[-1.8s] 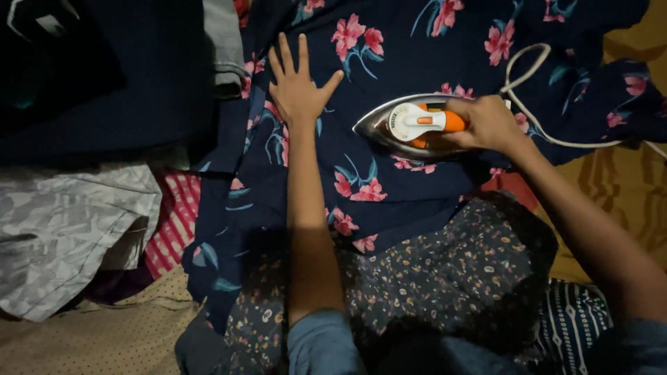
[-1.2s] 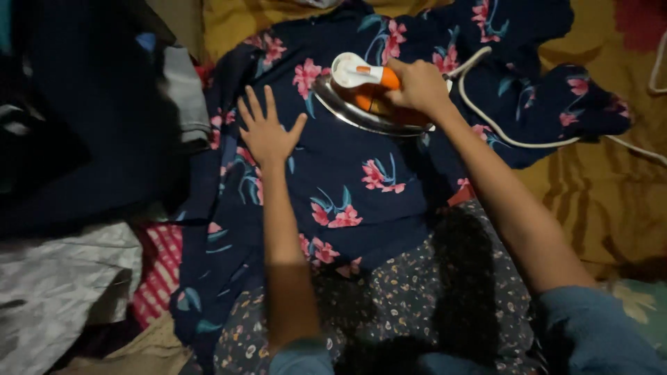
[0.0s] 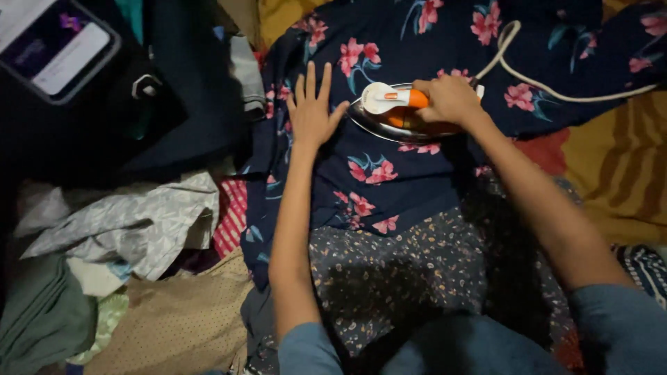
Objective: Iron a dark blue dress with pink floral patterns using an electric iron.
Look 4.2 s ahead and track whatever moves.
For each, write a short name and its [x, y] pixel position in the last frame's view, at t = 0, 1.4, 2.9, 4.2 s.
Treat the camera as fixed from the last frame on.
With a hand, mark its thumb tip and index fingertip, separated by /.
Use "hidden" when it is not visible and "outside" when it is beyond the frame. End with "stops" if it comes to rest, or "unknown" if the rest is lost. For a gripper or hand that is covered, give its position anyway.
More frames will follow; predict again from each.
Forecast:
orange and white electric iron: [406, 110] [401, 62] [417, 101] [419, 97]
left hand: [348, 107]/[325, 68] [342, 117]/[323, 86] [340, 117]/[322, 85] [367, 153]/[327, 107]
right hand: [418, 112]/[420, 93] [421, 58]/[428, 51] [435, 99]/[432, 83] [429, 96]/[433, 80]

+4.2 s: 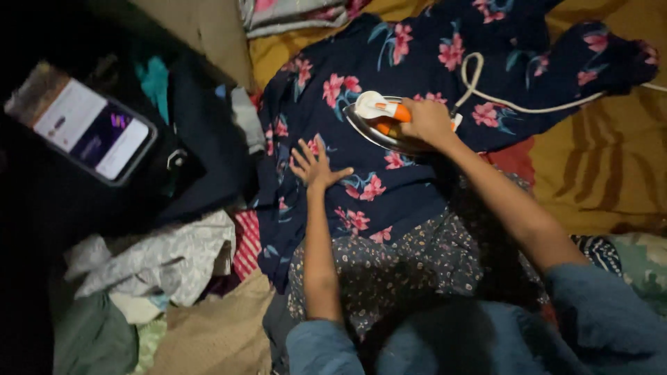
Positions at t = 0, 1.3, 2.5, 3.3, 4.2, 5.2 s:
orange and white electric iron: [394, 122] [384, 121] [377, 115] [367, 85] [382, 133] [387, 64]
right hand: [403, 121]/[405, 106] [395, 124]/[389, 109] [385, 115]/[382, 104] [376, 81]/[373, 67] [394, 136]/[393, 121] [400, 61]/[399, 46]

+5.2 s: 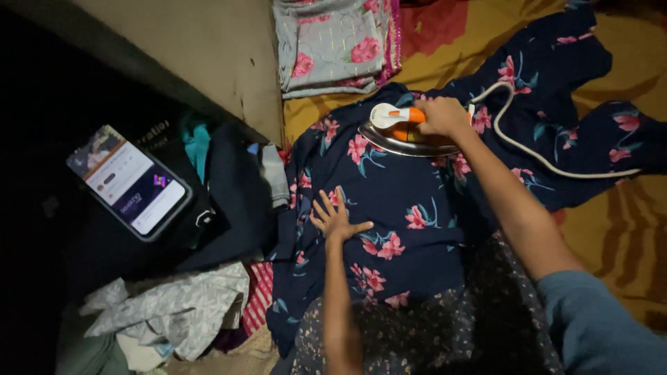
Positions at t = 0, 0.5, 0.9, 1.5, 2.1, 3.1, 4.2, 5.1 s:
orange and white electric iron: [409, 129] [422, 184] [420, 185] [410, 134] [409, 131] [430, 183] [420, 143] [437, 161]
right hand: [421, 127]/[420, 114] [432, 190]/[428, 174] [433, 185]/[427, 172] [419, 129]/[417, 115] [414, 126]/[417, 111] [439, 185]/[440, 171] [430, 138]/[429, 126] [451, 157]/[457, 145]

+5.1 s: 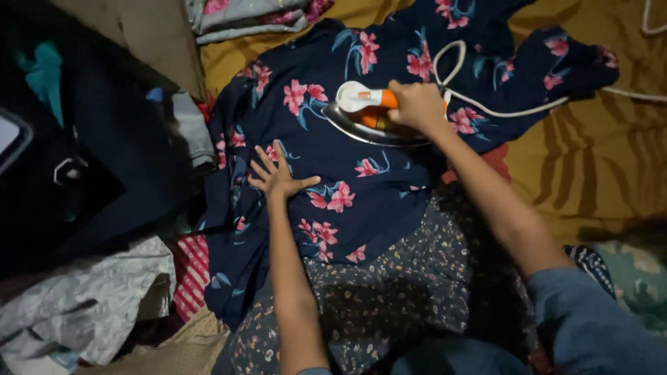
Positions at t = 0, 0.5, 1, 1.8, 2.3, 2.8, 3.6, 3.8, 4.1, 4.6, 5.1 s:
orange and white electric iron: [377, 115] [375, 75] [376, 67] [382, 129] [372, 94] [373, 76] [375, 131] [372, 128] [359, 95] [361, 74] [402, 107]
right hand: [391, 109]/[397, 95] [385, 66]/[390, 49] [386, 64]/[391, 48] [397, 124]/[400, 111] [384, 88]/[386, 73] [382, 69]/[381, 46] [390, 127]/[388, 115] [387, 120]/[386, 108] [373, 88]/[373, 74] [373, 65]/[368, 43] [414, 107]/[419, 88]

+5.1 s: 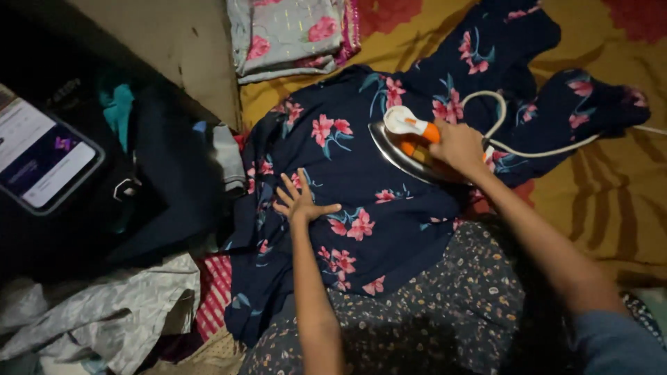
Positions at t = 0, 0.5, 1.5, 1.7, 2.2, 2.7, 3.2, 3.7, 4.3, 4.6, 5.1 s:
orange and white electric iron: [422, 146] [433, 108] [409, 113] [407, 111] [406, 138] [409, 153] [410, 140] [408, 117] [413, 105] [413, 105] [424, 97]
left hand: [340, 211]/[296, 168] [344, 213]/[302, 169] [373, 183]/[352, 161] [411, 190]/[395, 166] [413, 213]/[390, 186] [413, 221]/[394, 197] [407, 229]/[393, 211] [408, 230]/[394, 212] [406, 235]/[393, 217] [406, 237]/[393, 218] [411, 236]/[400, 217]
right hand: [434, 146]/[438, 129] [445, 101]/[447, 86] [416, 114]/[416, 99] [416, 110]/[416, 99] [415, 142]/[411, 126] [406, 164]/[412, 146] [400, 142]/[419, 134] [399, 117]/[419, 111] [459, 63]/[468, 50] [523, 131]/[546, 115] [418, 115]/[423, 81]

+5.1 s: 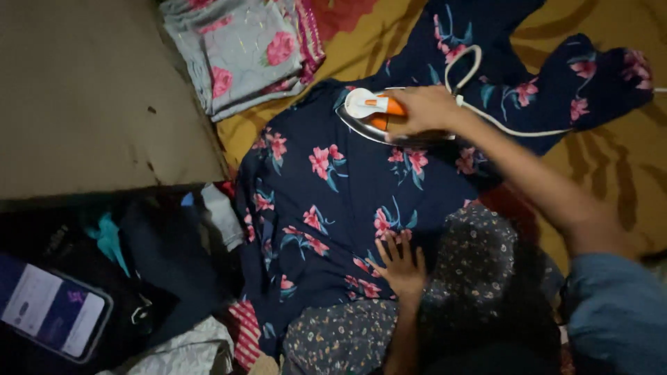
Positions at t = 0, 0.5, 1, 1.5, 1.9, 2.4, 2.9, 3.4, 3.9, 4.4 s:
orange and white electric iron: [394, 115] [418, 103] [501, 94] [563, 144] [547, 179] [553, 197] [528, 128] [484, 102] [423, 94] [415, 88]
left hand: [415, 248]/[400, 232] [425, 245]/[407, 230] [394, 184]/[386, 179] [427, 13]/[415, 2] [512, 3]/outside unknown
right hand: [392, 132]/[389, 88] [436, 107]/[446, 94] [526, 112]/[526, 106] [555, 143]/[566, 131] [548, 178]/[560, 161] [534, 163]/[535, 154] [521, 151]/[524, 139] [492, 116]/[505, 104] [421, 88]/[441, 74] [414, 66]/[441, 60]

